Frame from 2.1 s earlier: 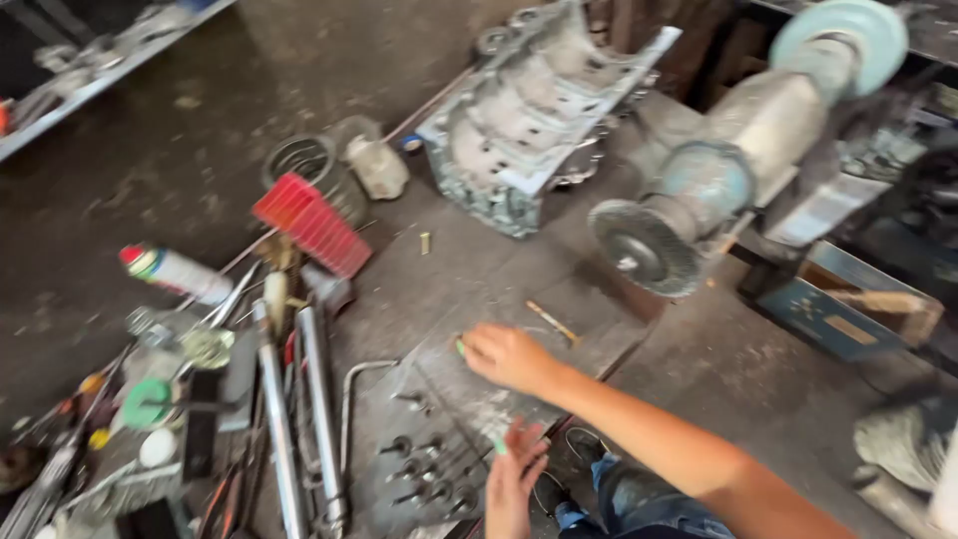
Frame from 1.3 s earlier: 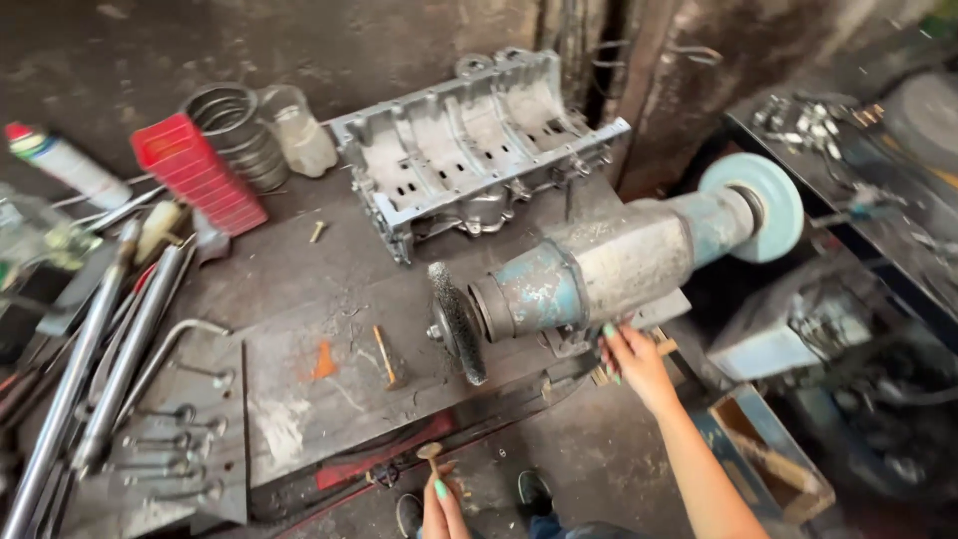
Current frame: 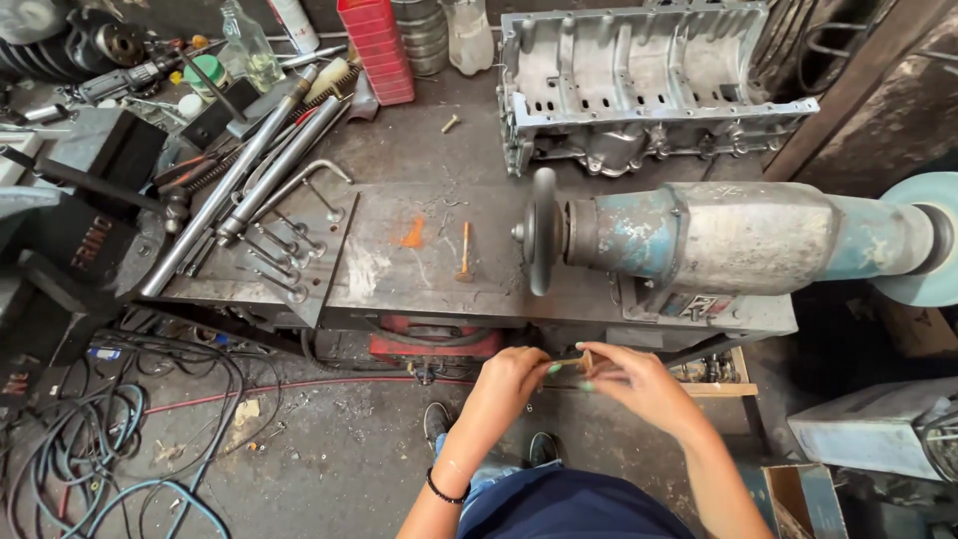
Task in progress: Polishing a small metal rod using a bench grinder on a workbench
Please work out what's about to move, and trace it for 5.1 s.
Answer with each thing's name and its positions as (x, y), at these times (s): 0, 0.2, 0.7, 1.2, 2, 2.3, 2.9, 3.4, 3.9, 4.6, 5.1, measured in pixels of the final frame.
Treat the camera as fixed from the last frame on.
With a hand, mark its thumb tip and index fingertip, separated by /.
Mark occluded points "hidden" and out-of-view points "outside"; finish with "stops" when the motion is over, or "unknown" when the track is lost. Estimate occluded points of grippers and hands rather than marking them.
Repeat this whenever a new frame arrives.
metal engine valve (thin rod with disc head): (567, 362) (554, 345) (544, 302) (542, 296) (537, 297) (540, 298) (520, 296) (517, 299) (516, 299) (534, 300) (524, 299)
left hand: (553, 366)/(546, 373) (530, 356)/(532, 349) (509, 305)/(510, 308) (508, 300)/(508, 304) (502, 302)/(508, 297) (499, 300)/(510, 298) (482, 299)/(492, 297) (478, 300)/(489, 301) (476, 301)/(487, 300) (511, 307)/(516, 302) (495, 303)/(504, 297)
right hand: (590, 386)/(579, 347) (589, 358)/(584, 325) (584, 308)/(580, 299) (581, 298)/(581, 299) (576, 306)/(573, 291) (575, 306)/(580, 313) (554, 302)/(561, 311) (549, 304)/(557, 313) (547, 303)/(553, 312) (567, 313)/(569, 307) (565, 313)/(559, 308)

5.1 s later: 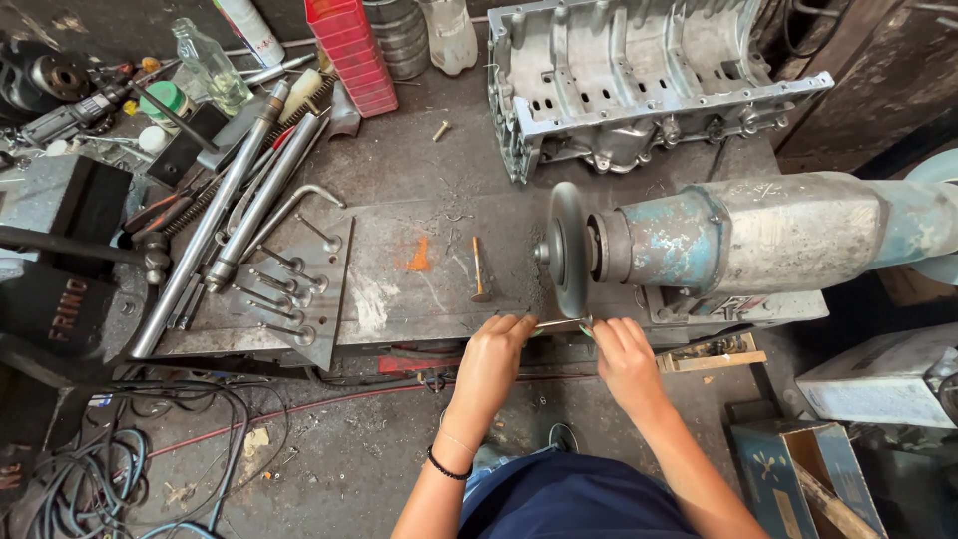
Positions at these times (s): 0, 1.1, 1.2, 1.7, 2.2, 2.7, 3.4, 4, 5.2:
metal engine valve (thin rod with disc head): (555, 323) (565, 323) (565, 322) (553, 322) (561, 346) (567, 322) (547, 327) (562, 321) (562, 324)
left hand: (528, 333)/(536, 325) (540, 332)/(545, 326) (540, 329)/(544, 322) (524, 332)/(530, 323) (542, 357)/(548, 350) (542, 336)/(543, 329) (523, 338)/(526, 331) (536, 331)/(539, 324) (534, 337)/(541, 330)

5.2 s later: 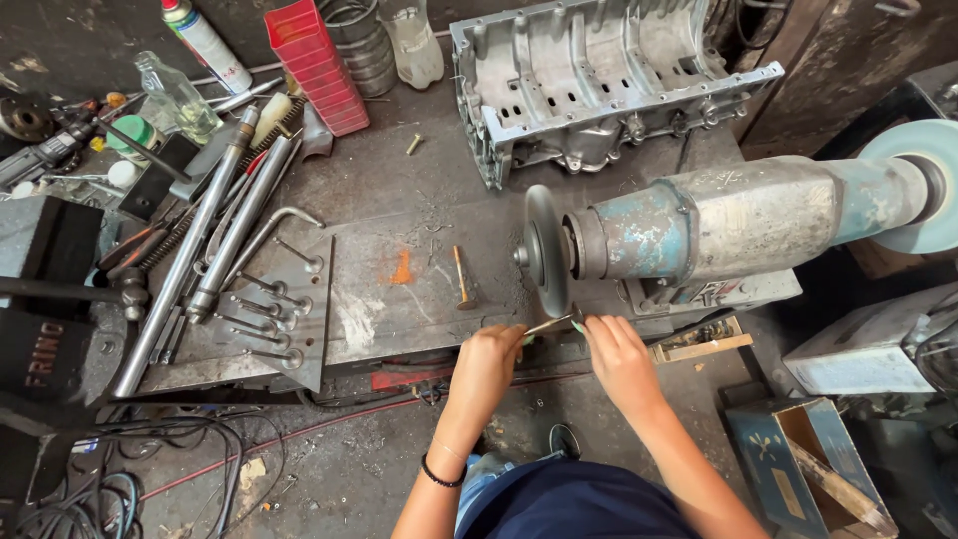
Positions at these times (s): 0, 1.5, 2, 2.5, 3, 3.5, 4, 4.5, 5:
metal engine valve (thin rod with disc head): (546, 325) (534, 327) (544, 351) (560, 343) (554, 336) (537, 328) (530, 332) (554, 346) (554, 342)
left hand: (520, 341)/(526, 333) (508, 341)/(513, 332) (509, 365)/(525, 351) (530, 364)/(540, 349) (523, 355)/(530, 343) (505, 352)/(515, 336) (494, 354)/(506, 338) (543, 376)/(554, 363) (553, 371)/(560, 356)
right hand: (582, 324)/(584, 321) (577, 332)/(572, 332) (603, 341)/(597, 334) (590, 344)/(587, 331) (543, 356)/(533, 342) (519, 332)/(512, 329) (509, 338)/(503, 336) (544, 363)/(532, 358) (547, 359)/(539, 356)

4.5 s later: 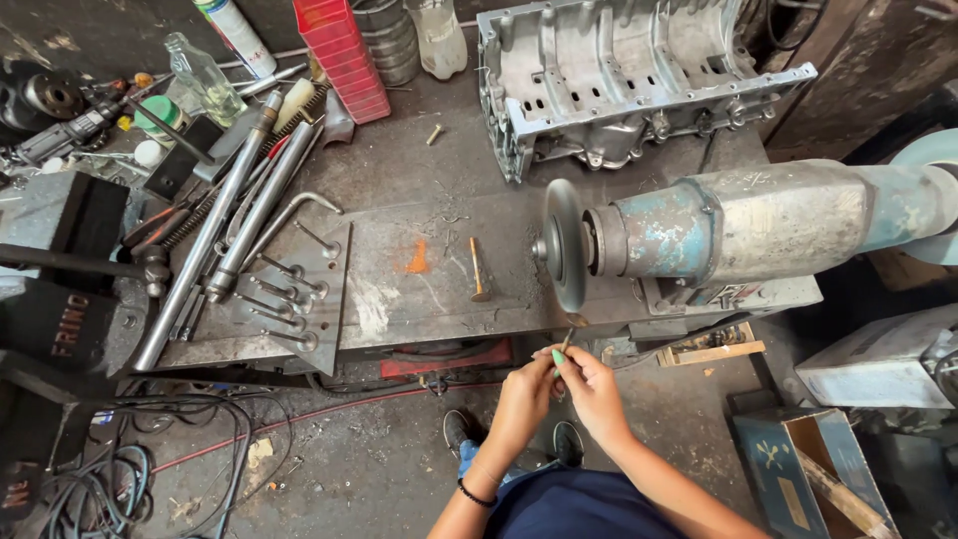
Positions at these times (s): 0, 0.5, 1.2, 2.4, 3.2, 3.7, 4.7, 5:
metal engine valve (thin rod with disc head): (566, 343) (566, 339) (567, 336) (569, 340) (566, 338) (568, 335) (602, 369) (587, 349)
left hand: (553, 372)/(565, 359) (564, 367)/(571, 353) (568, 365)/(576, 363) (571, 369)/(573, 376) (570, 365)/(576, 372) (570, 362)/(573, 377) (604, 395)/(613, 398) (597, 381)/(602, 383)
right hand: (555, 358)/(543, 354) (558, 355)/(550, 352) (561, 353)/(553, 347) (567, 356)/(551, 348) (561, 352)/(553, 349) (562, 349)/(553, 352) (598, 378)/(591, 389) (587, 355)/(570, 355)

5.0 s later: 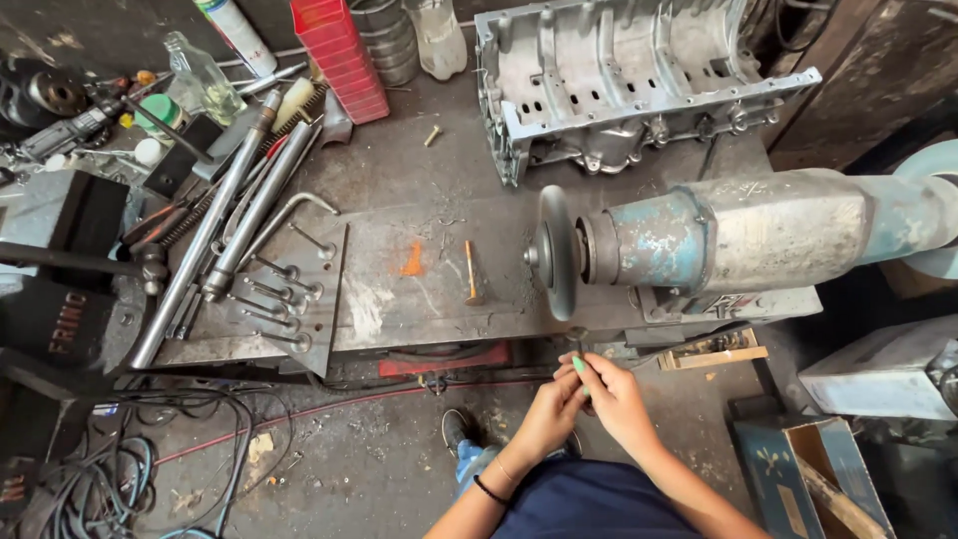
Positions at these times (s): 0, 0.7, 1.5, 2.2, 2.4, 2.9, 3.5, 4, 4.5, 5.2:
metal engine valve (thin rod with disc head): (579, 356) (569, 340) (563, 340) (569, 350) (567, 349) (584, 350) (452, 371) (457, 384) (553, 397) (559, 352)
left hand: (589, 389)/(593, 391) (583, 376)/(588, 386) (577, 374)/(584, 377) (575, 375)/(584, 378) (573, 376)/(576, 390) (578, 380)/(580, 387) (427, 410)/(426, 394) (402, 396)/(414, 390) (539, 381)/(540, 368) (558, 377)/(555, 373)
right hand: (578, 363)/(562, 362) (567, 349)/(557, 359) (559, 347)/(551, 357) (564, 354)/(550, 363) (561, 351)/(549, 362) (580, 352)/(564, 356) (462, 370)/(442, 370) (491, 420)/(479, 372) (560, 413)/(549, 418) (554, 377)/(545, 370)

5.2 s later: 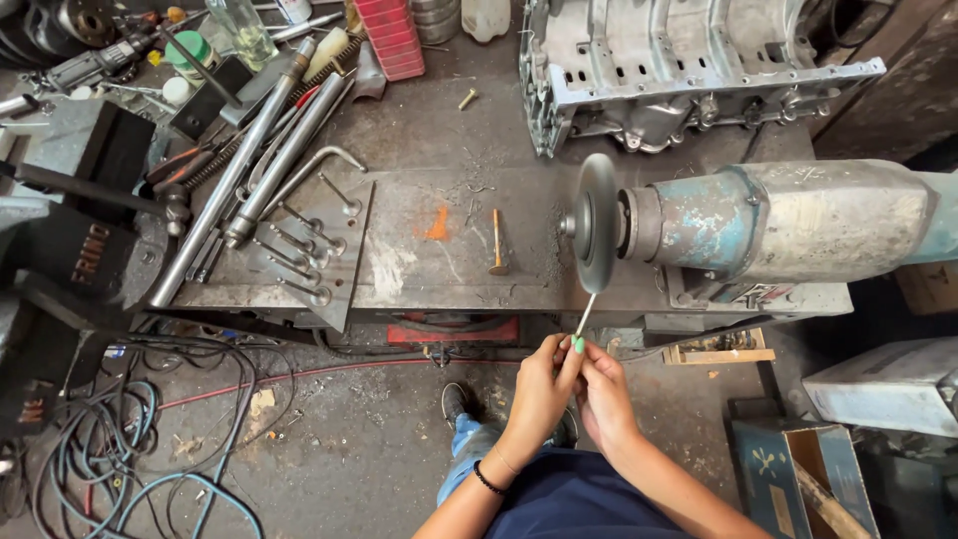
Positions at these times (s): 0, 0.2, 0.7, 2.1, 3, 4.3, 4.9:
metal engine valve (thin rod with disc head): (582, 325) (576, 324) (581, 320) (579, 314) (577, 319) (566, 320) (489, 318)
left hand: (582, 348)/(577, 345) (576, 346)/(573, 349) (585, 327)/(584, 330) (579, 323)/(580, 320) (575, 330)/(572, 323) (562, 336)/(556, 337) (478, 320)/(476, 303)
right hand: (573, 351)/(564, 343) (569, 349)/(559, 343) (570, 348)/(562, 344) (559, 355)/(557, 336) (552, 361)/(551, 340) (540, 373)/(537, 362) (492, 346)/(483, 343)

